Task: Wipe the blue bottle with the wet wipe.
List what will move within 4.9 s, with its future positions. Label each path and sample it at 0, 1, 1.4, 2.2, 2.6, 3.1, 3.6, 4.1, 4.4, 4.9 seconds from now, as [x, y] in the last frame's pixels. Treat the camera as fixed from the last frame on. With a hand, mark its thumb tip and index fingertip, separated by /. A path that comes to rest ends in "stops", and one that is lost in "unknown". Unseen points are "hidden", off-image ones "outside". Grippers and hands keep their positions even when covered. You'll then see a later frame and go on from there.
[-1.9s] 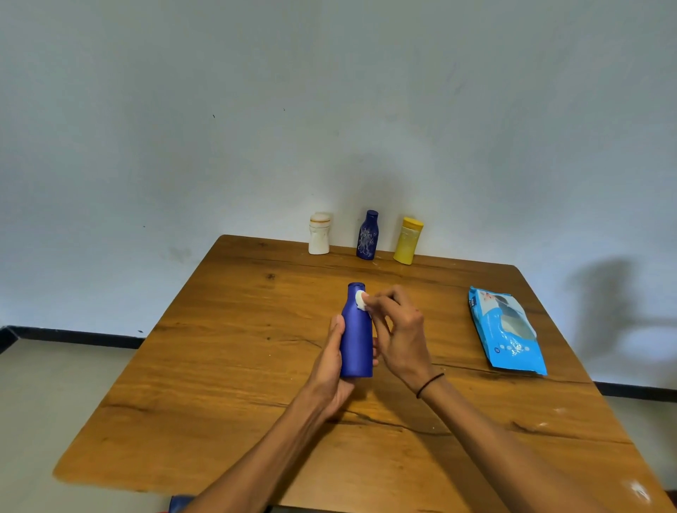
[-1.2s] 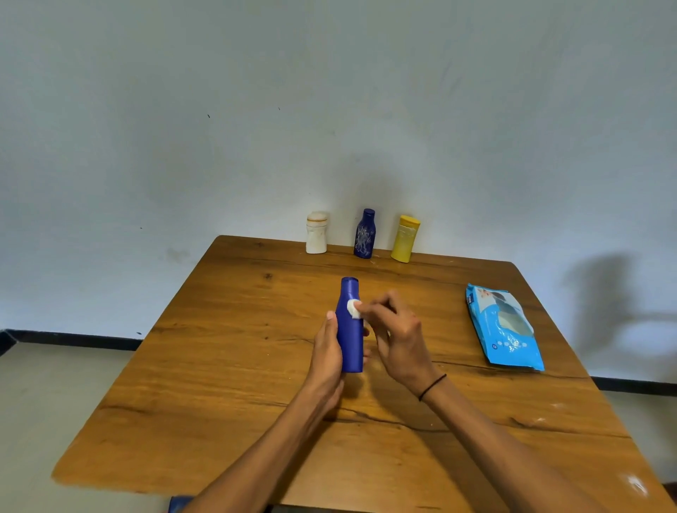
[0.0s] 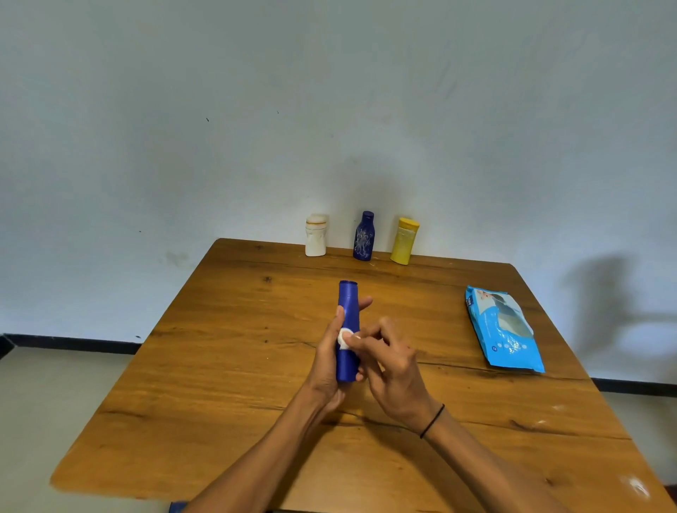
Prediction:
plain blue bottle: [348, 330] [344, 334] [351, 335] [352, 337] [354, 338] [356, 343] [343, 331] [351, 338] stops
white wet wipe: [345, 338] [342, 373] [355, 328] [352, 331] [360, 297] [354, 308] [341, 362] [345, 312] [345, 315] [347, 333]
left hand: [347, 309]/[370, 305] [334, 311]/[356, 308] [338, 312]/[358, 312] [335, 315]/[358, 323] [371, 328]/[364, 301] [337, 311]/[376, 315] [335, 300]/[354, 296] [336, 310]/[360, 316] [326, 311]/[354, 317] [328, 307]/[350, 309]
right hand: [361, 345]/[348, 329] [357, 366]/[340, 362] [370, 328]/[361, 318] [369, 332]/[357, 323] [368, 300]/[365, 298] [365, 312]/[361, 306] [363, 359]/[345, 347] [356, 316]/[352, 303] [362, 316]/[351, 310] [365, 333]/[354, 323]

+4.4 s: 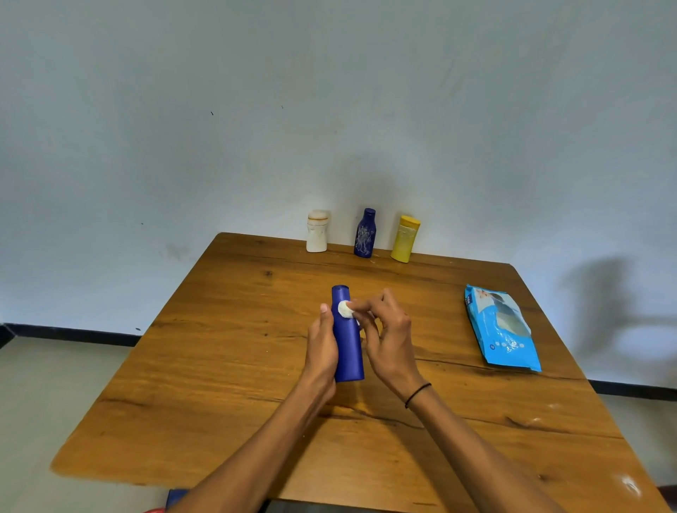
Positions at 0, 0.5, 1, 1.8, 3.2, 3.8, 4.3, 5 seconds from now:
plain blue bottle: [346, 334] [347, 331] [357, 327] [350, 329] [333, 320] [336, 309] [354, 325] [352, 339]
white wet wipe: [345, 309] [347, 327] [361, 289] [367, 301] [349, 341] [362, 335] [361, 286] [356, 305]
left hand: [326, 305]/[354, 312] [328, 301]/[350, 304] [358, 303]/[374, 306] [339, 305]/[355, 313] [324, 302]/[345, 311] [324, 296]/[345, 299] [354, 305]/[358, 294] [366, 342]/[362, 320]
right hand: [361, 310]/[350, 304] [364, 327]/[353, 317] [374, 297]/[368, 291] [367, 296]/[362, 296] [363, 343]/[353, 331] [372, 341]/[371, 340] [369, 286]/[368, 283] [361, 309]/[349, 306]

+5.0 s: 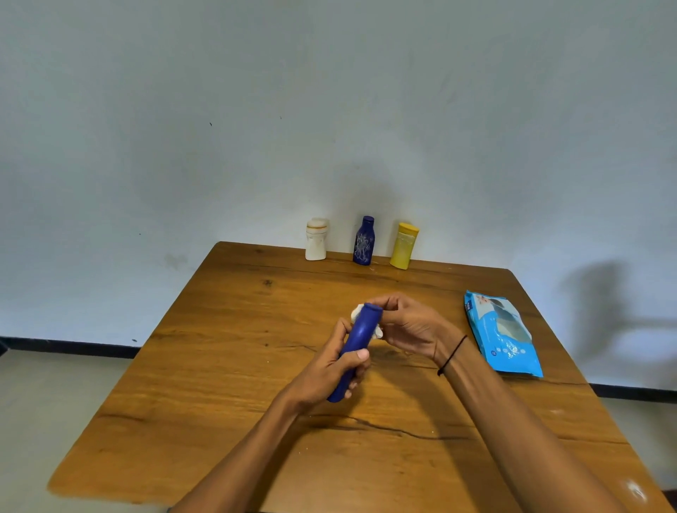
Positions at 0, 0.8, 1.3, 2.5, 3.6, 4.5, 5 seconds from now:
plain blue bottle: [355, 349] [343, 318] [348, 322] [339, 332] [70, 481] [193, 378] [273, 336]
white wet wipe: [359, 314] [343, 306] [358, 291] [356, 309] [219, 372] [234, 369] [302, 340]
left hand: [370, 352]/[365, 329] [359, 327]/[342, 316] [362, 338]/[344, 314] [350, 346]/[335, 321] [87, 478]/[76, 454] [205, 377]/[201, 363] [286, 339]/[281, 325]
right hand: [363, 318]/[351, 315] [348, 310]/[350, 311] [362, 279]/[361, 277] [356, 299]/[361, 303] [224, 375]/[224, 370] [239, 368]/[241, 365] [290, 349]/[296, 337]

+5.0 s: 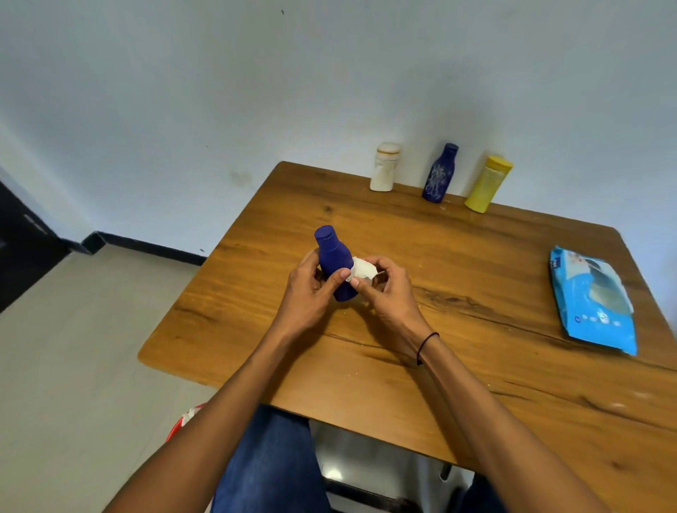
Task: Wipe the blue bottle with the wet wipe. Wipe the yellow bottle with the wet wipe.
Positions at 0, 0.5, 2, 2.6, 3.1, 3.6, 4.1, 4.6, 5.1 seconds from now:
plain blue bottle: [335, 262] [397, 252] [529, 195] [532, 193] stops
white wet wipe: [363, 271] [418, 266] [493, 262] [494, 263] [495, 266] [498, 266] [492, 262] [495, 260] [499, 254]
yellow bottle: [488, 184] [488, 184] [488, 184] [488, 184] [488, 184] [488, 184] [488, 184] [496, 186] [463, 218]
left hand: [348, 268]/[344, 252] [405, 258]/[404, 246] [529, 204]/[526, 180] [528, 203]/[526, 177] [542, 199]/[533, 167] [538, 196]/[530, 162] [521, 159]/[512, 148] [515, 169]/[503, 152] [481, 187]/[470, 179]
right hand: [350, 278]/[357, 267] [398, 273]/[405, 251] [486, 260]/[488, 253] [488, 263]/[488, 257] [486, 266]/[487, 257] [484, 264]/[486, 252] [486, 260]/[486, 252] [489, 262]/[500, 245] [501, 257]/[509, 247]

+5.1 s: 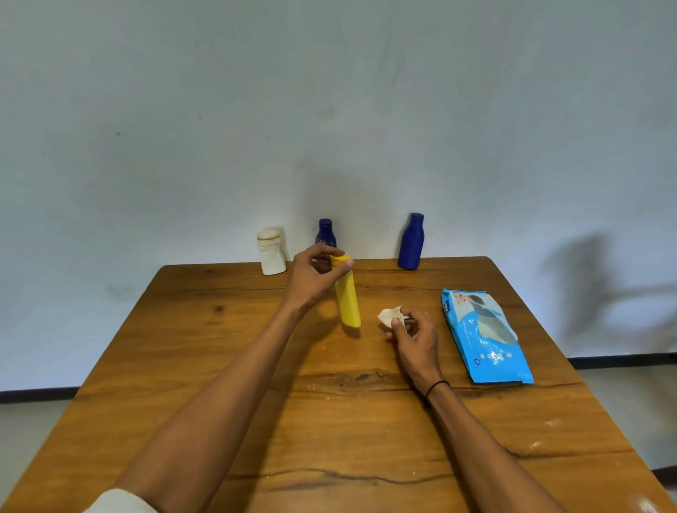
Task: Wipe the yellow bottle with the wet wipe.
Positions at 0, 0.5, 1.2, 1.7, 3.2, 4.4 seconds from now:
white wet wipe: [391, 316] [352, 355] [306, 383] [330, 347] [318, 322] [310, 328]
yellow bottle: [346, 292] [300, 362] [262, 367] [226, 366] [265, 382] [266, 384]
left hand: [351, 261]/[342, 253] [325, 292]/[314, 288] [288, 338]/[332, 345] [273, 342]/[307, 335] [300, 363]/[339, 371] [310, 356]/[334, 363]
right hand: [394, 318]/[398, 307] [334, 356]/[351, 352] [308, 371]/[305, 367] [346, 343]/[341, 333] [330, 326]/[330, 314] [320, 340]/[313, 317]

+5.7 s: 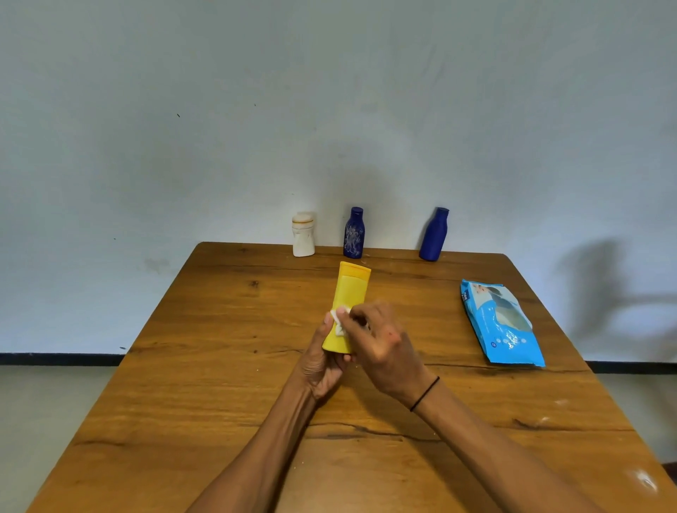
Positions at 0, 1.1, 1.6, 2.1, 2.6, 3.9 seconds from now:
white wet wipe: [338, 320] [367, 312] [352, 319] [345, 329] [348, 323] [329, 318]
left hand: [340, 319]/[361, 317] [333, 314]/[358, 314] [339, 317]/[362, 314] [328, 309]/[347, 311] [339, 311]/[357, 313] [343, 333]/[357, 322]
right hand: [348, 326]/[347, 302] [370, 306]/[369, 297] [367, 306]/[358, 303] [349, 331]/[348, 325] [350, 323]/[352, 318] [339, 319]/[340, 311]

